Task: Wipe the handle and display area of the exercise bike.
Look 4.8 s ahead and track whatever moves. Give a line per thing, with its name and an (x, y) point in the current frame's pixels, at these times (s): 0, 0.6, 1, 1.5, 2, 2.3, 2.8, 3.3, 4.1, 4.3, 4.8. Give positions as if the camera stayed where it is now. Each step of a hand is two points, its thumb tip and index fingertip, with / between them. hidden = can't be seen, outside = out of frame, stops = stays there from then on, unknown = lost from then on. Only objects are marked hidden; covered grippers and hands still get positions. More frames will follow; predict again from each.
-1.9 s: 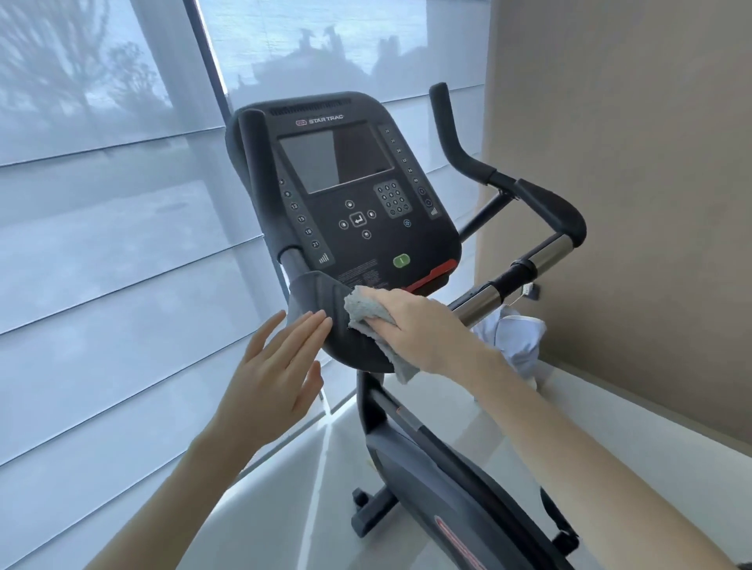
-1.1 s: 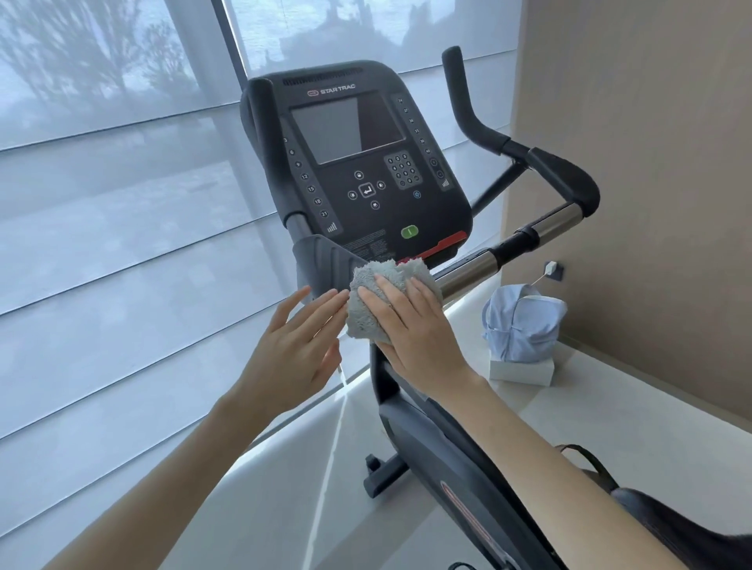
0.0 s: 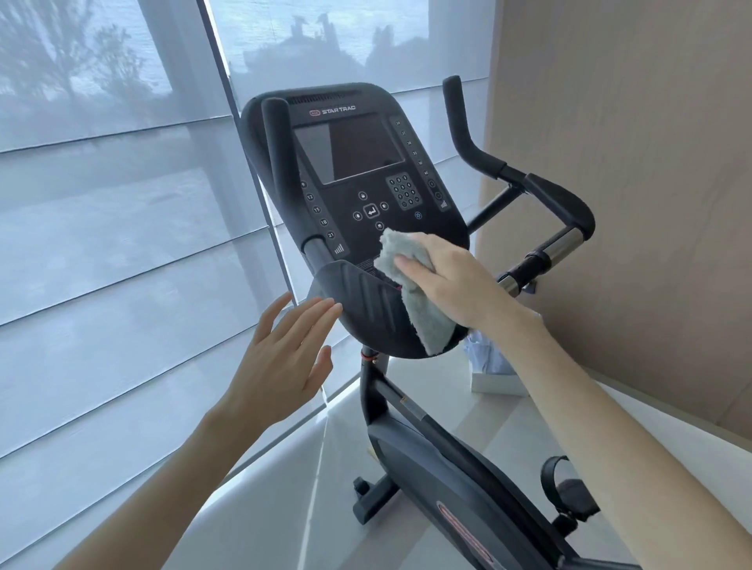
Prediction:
gray cleaning cloth: (414, 288) (357, 298) (420, 329) (439, 299) (493, 278) (462, 318) (496, 282) (466, 295) (517, 289) (449, 333) (404, 319)
left hand: (324, 339)/(331, 305) (287, 331)/(292, 302) (354, 342)/(359, 309) (409, 344)/(399, 320) (429, 349)/(413, 327) (428, 351)/(413, 328) (424, 350)/(407, 322) (420, 367)/(402, 339) (420, 374)/(405, 341) (410, 374)/(395, 337) (338, 383)/(323, 342)
right hand: (398, 254)/(388, 235) (344, 338)/(333, 309) (413, 358)/(397, 328) (430, 317)/(429, 298) (489, 267)/(500, 285) (424, 282)/(437, 304) (484, 303)/(474, 286) (447, 318)/(443, 301) (500, 305)/(488, 278) (432, 366)/(423, 331) (371, 347)/(351, 319)

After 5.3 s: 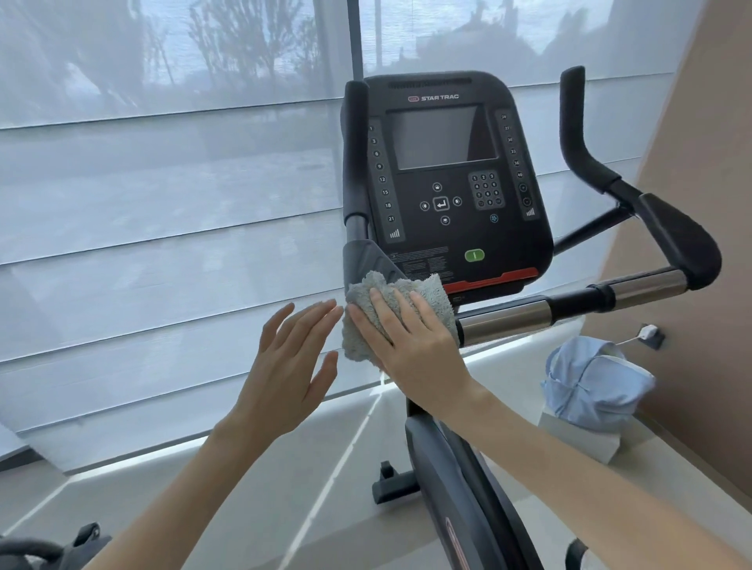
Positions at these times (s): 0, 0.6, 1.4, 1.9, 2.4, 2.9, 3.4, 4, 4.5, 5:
gray cleaning cloth: (395, 311) (474, 324) (457, 330) (559, 302) (548, 299) (537, 313) (538, 314) (522, 313) (519, 323) (575, 297)
left hand: (333, 346)/(336, 308) (408, 359)/(408, 331) (411, 350)/(409, 327) (479, 357)/(473, 322) (475, 351)/(473, 323) (452, 355)/(457, 323) (448, 358)/(448, 324) stops
right hand: (373, 331)/(362, 297) (463, 281)/(465, 302) (444, 292)/(461, 320) (559, 294)/(551, 291) (523, 312)/(519, 297) (506, 324)/(510, 295) (519, 308)/(516, 294) (515, 286)/(506, 291) (499, 280)/(507, 308) (561, 292)/(546, 283)

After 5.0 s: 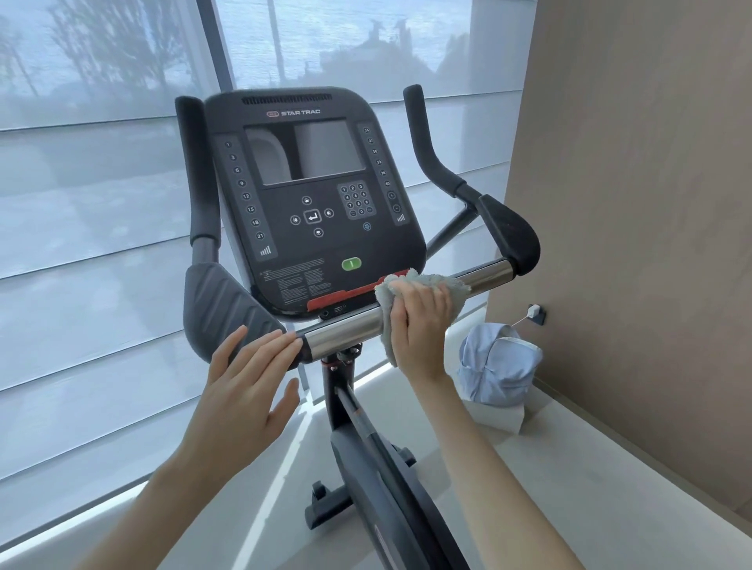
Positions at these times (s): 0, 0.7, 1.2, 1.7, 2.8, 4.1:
gray cleaning cloth: (417, 296) (377, 306) (327, 340) (387, 302) (391, 308) (414, 330)
left hand: (297, 376)/(296, 344) (293, 372)/(296, 342) (269, 376)/(268, 334) (271, 375)/(271, 335) (264, 389)/(266, 352) (262, 395)/(266, 353)
right hand: (403, 293)/(395, 285) (375, 295)/(365, 290) (294, 304)/(310, 327) (382, 295)/(378, 283) (387, 282)/(382, 283) (408, 300)/(408, 279)

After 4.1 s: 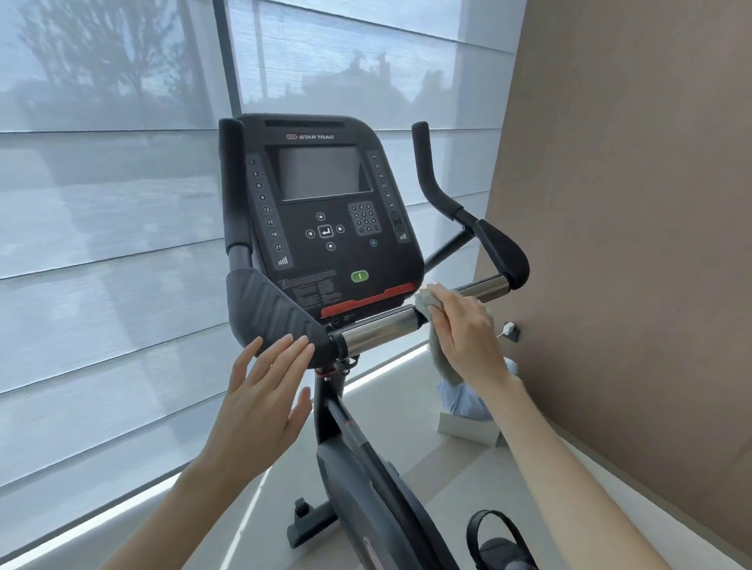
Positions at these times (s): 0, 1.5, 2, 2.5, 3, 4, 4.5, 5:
gray cleaning cloth: (437, 331) hidden hidden outside outside (536, 226) (460, 189) (432, 144)

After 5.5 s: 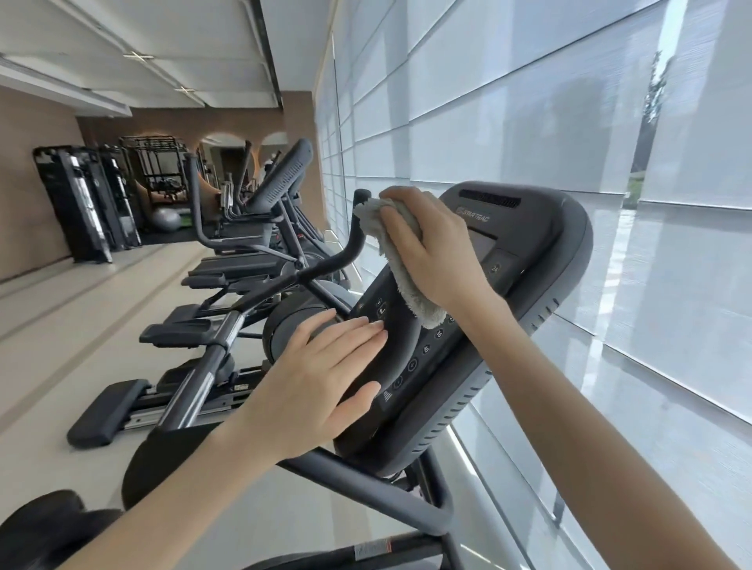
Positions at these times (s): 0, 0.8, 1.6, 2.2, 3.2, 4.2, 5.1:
gray cleaning cloth: (399, 259) (392, 260) (401, 269) (400, 299) (400, 306) (402, 301) (402, 253)
left hand: (374, 375)/(379, 332) (369, 390)/(376, 350) (357, 401)/(364, 363) (355, 403)/(362, 366) (333, 417)/(344, 384) (317, 438)/(328, 401) (302, 431)/(310, 403)
right hand: (389, 208)/(383, 197) (384, 208)/(379, 203) (411, 231)/(441, 198) (415, 264)/(440, 228) (408, 286)/(440, 247) (375, 319)/(381, 291) (355, 279)/(380, 259)

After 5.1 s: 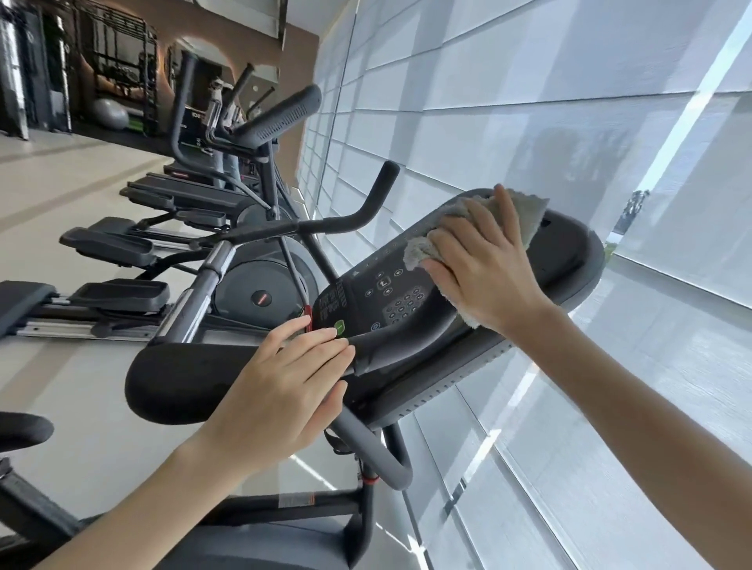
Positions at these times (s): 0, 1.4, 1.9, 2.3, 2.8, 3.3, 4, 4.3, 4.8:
gray cleaning cloth: (476, 235) (405, 305) (424, 290) (442, 217) (397, 308) (406, 299) (418, 314) (413, 320) (388, 338)
left hand: (344, 373)/(348, 349) (320, 410)/(330, 372) (317, 403)/(332, 372) (314, 401)/(337, 375) (299, 394)/(312, 376) (269, 386)/(293, 376) (284, 412)/(301, 388) (279, 414)/(302, 387) (210, 366)/(252, 366)
right hand: (425, 246)/(446, 234) (390, 299)/(395, 307) (398, 290)/(412, 309) (413, 228)/(437, 236) (369, 299)/(383, 330) (400, 278)/(398, 298) (429, 300)/(411, 314) (390, 320)/(385, 323) (420, 316)/(399, 310)

